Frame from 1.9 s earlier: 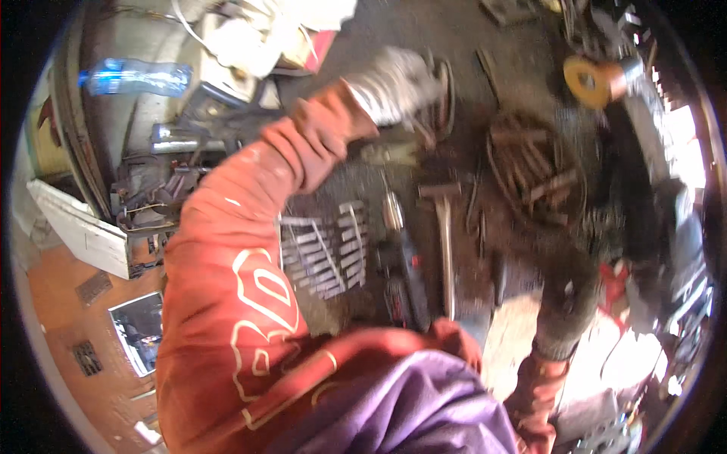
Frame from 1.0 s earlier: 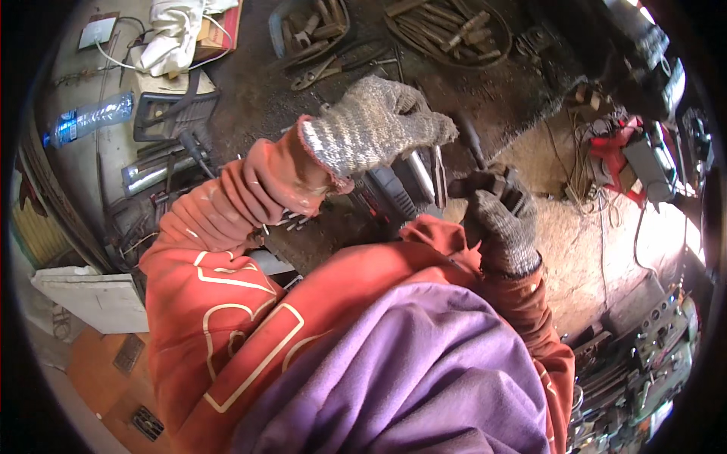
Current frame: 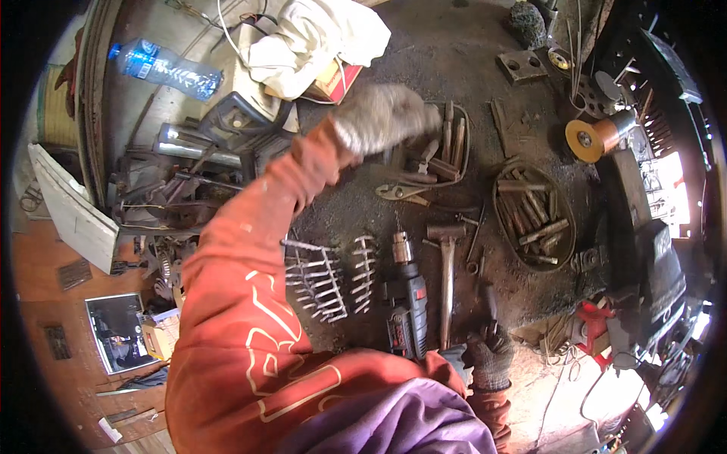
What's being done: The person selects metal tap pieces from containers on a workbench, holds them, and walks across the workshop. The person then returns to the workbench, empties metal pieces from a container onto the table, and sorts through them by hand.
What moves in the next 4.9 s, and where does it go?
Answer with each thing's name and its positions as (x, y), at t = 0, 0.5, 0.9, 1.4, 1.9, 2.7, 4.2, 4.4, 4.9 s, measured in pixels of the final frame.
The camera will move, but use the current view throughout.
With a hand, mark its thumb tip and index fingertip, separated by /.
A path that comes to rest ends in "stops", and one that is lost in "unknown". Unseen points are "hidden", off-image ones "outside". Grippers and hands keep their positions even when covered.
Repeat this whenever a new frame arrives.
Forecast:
handful of short metal bars: (493, 333) (496, 336) (495, 337) (497, 339) (498, 340) (498, 341) (514, 365) (523, 344) (522, 348)
flat rusty metal bar: hidden hidden hidden hidden hidden (429, 169) (510, 284) (522, 337) (517, 341)
long gray metal bar: hidden hidden (413, 131) (396, 132) (404, 134) (395, 109) stops
left hand: (437, 134)/(422, 123) (425, 157)/(413, 152) (386, 131)/(384, 130) (411, 112)/(406, 97) (391, 140)/(393, 115) (431, 176)/(414, 177) (474, 288)/(455, 292) (493, 349)/(480, 352) (488, 334)/(490, 341)
right hand: (472, 337)/(482, 340) (476, 341)/(480, 345) (475, 346)/(484, 346) (477, 347)/(478, 347) (477, 347)/(480, 346) (477, 347)/(481, 347) (493, 361)/(490, 359) (505, 339)/(498, 329) (508, 348)/(504, 337)

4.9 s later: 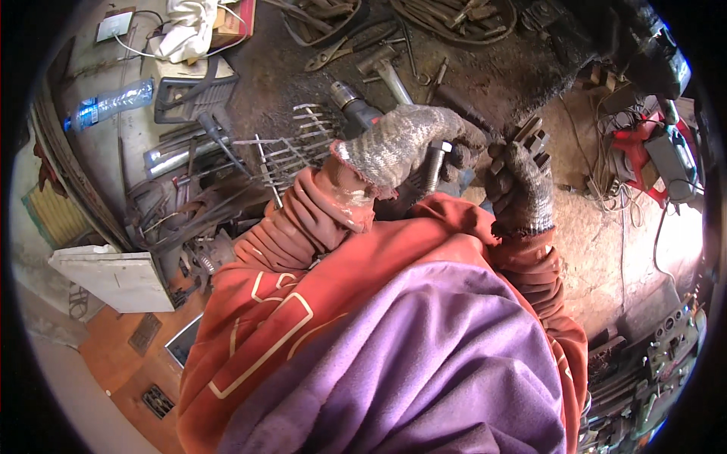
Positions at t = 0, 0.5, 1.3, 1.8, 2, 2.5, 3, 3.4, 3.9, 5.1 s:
gray-blue plastic tub: (321, 15) (321, 15) (321, 15) (321, 15) (321, 15) (321, 15) (321, 15) outside outside outside
handful of short metal bars: (530, 145) (510, 124) (501, 88) (507, 98) (500, 96) (507, 105) (503, 93) (506, 92) (502, 85) (512, 96)
left hand: (457, 125)/(476, 142) (312, 48)/(314, 39) (325, 23)/(330, 8) (306, 34)/(321, 16) (316, 23)/(308, 26) outside (335, 39)/(320, 34) (320, 23)/(314, 24) (272, 13)/(282, 12) outside
right hand: (510, 149)/(502, 141) (493, 140)/(492, 134) (482, 104)/(480, 90) (489, 117)/(484, 100) (485, 116)/(480, 100) (492, 124)/(486, 111) (486, 104)/(485, 91) (491, 110)/(489, 92) (485, 100)/(485, 85) (494, 114)/(494, 97)

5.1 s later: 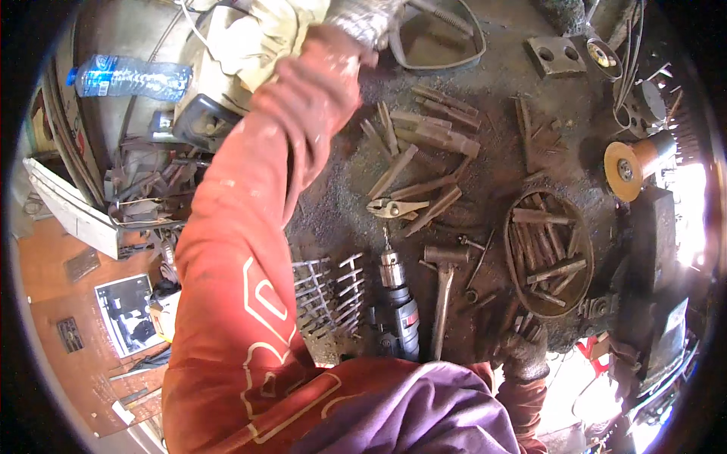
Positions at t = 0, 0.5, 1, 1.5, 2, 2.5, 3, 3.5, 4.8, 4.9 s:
left hand: (431, 6)/(428, 15) (449, 138)/(440, 111) (448, 59)/(442, 46) (459, 120)/(458, 96) (466, 121)/(464, 96) outside (446, 138)/(435, 112) (422, 115)/(416, 89) (428, 102)/(431, 77) (442, 56)/(432, 31)

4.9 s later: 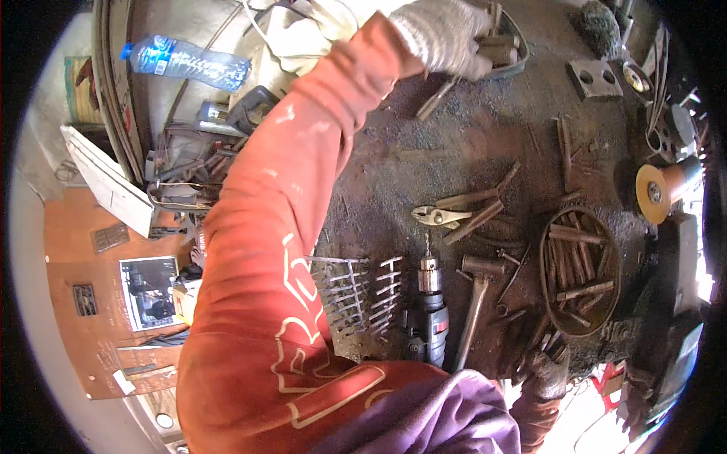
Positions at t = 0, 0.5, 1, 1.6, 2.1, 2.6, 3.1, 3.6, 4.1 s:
handful of short metal bars: (553, 345) (552, 342) (554, 343) (550, 342) (547, 344) (544, 342) (544, 340) (546, 333) (544, 328)
short steel rod: (508, 176) (508, 176) (508, 176) (508, 176) (508, 176) (508, 176) (515, 171) (540, 250) hidden
pair of rusty metal bars: (471, 211) (471, 211) (471, 211) (471, 211) (474, 187) hidden hidden hidden hidden
left hand: (490, 72)/(480, 48) (451, 92)/(426, 82) (450, 58)/(427, 51) (470, 59)/(446, 52) (461, 209)/(449, 188) (483, 32)/(453, 19) (500, 179)/(485, 164) (531, 217)/(521, 217) (494, 42)/(475, 31)

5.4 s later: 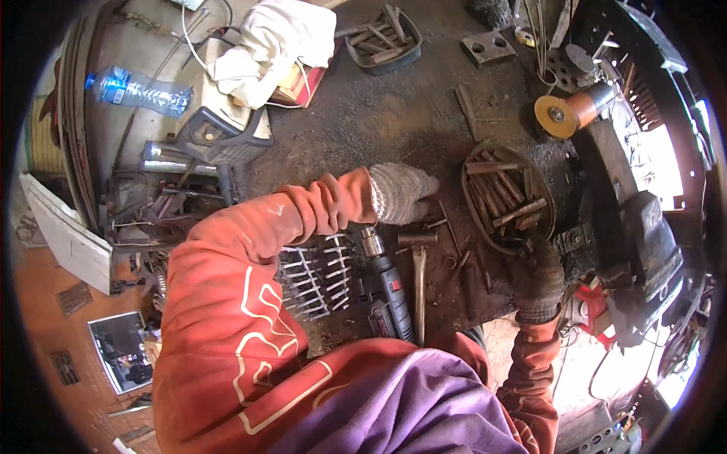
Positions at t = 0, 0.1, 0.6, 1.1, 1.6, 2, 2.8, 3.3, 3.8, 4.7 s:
oval metal tin: (508, 197) (509, 197) (483, 190) (390, 170) (362, 181) (543, 183) (525, 188) stops
slim shiny metal tap: hidden hidden hidden hidden hidden hidden hidden (434, 143) (421, 156) (417, 179)
left hand: (424, 208)/(429, 187) (421, 208)/(424, 190) (446, 166)/(448, 146) (370, 121)/(354, 125) (342, 79)/(349, 81) (408, 135)/(415, 121) (410, 150)/(416, 135) (439, 161)/(439, 162) (423, 154)/(440, 162) (427, 208)/(432, 195)
right hand: (515, 256)/(528, 230) (513, 257)/(524, 231) (482, 269)/(483, 241) (439, 191)/(439, 184) (405, 224)/(433, 230) (546, 254)/(556, 238) (502, 251)/(490, 226) (513, 243)/(504, 223) (552, 255)/(548, 239) (560, 244)/(552, 230)

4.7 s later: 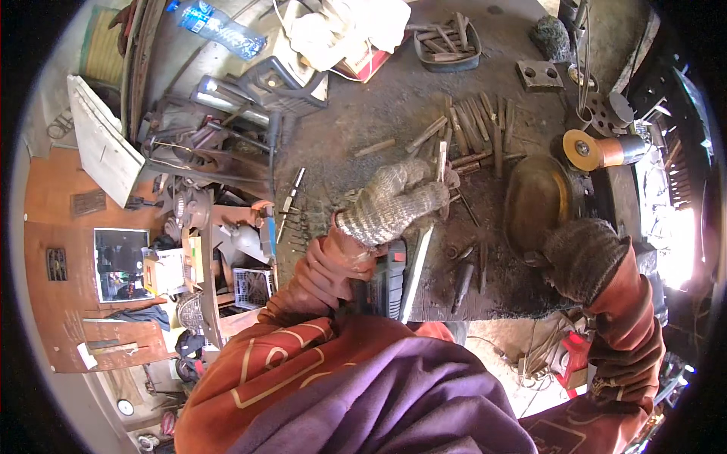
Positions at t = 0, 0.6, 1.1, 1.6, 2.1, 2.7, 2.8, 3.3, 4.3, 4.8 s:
handful of short metal bars: hidden hidden hidden hidden hidden (517, 345) (505, 378) (452, 431) (445, 428) (446, 428)
slim shiny metal tap: (442, 166) (441, 163) (434, 163) (435, 163) (435, 173) (437, 361) (446, 381) (431, 426) (419, 425) (417, 420)
left hand: (443, 191)/(451, 183) (443, 186)/(448, 180) (436, 182)/(448, 178) (437, 181)/(449, 177) (437, 199)/(447, 188) (420, 385)/(447, 361) (423, 402)/(447, 382) (410, 433)/(414, 430) (411, 427)/(407, 426) (397, 422)/(396, 418)
right hand: (554, 266)/(550, 252) (557, 265)/(552, 249) (560, 266)/(553, 249) (560, 266)/(554, 248) (564, 249)/(560, 238) (492, 349)/(504, 340) (480, 379)/(488, 370) (442, 427)/(446, 412) stops

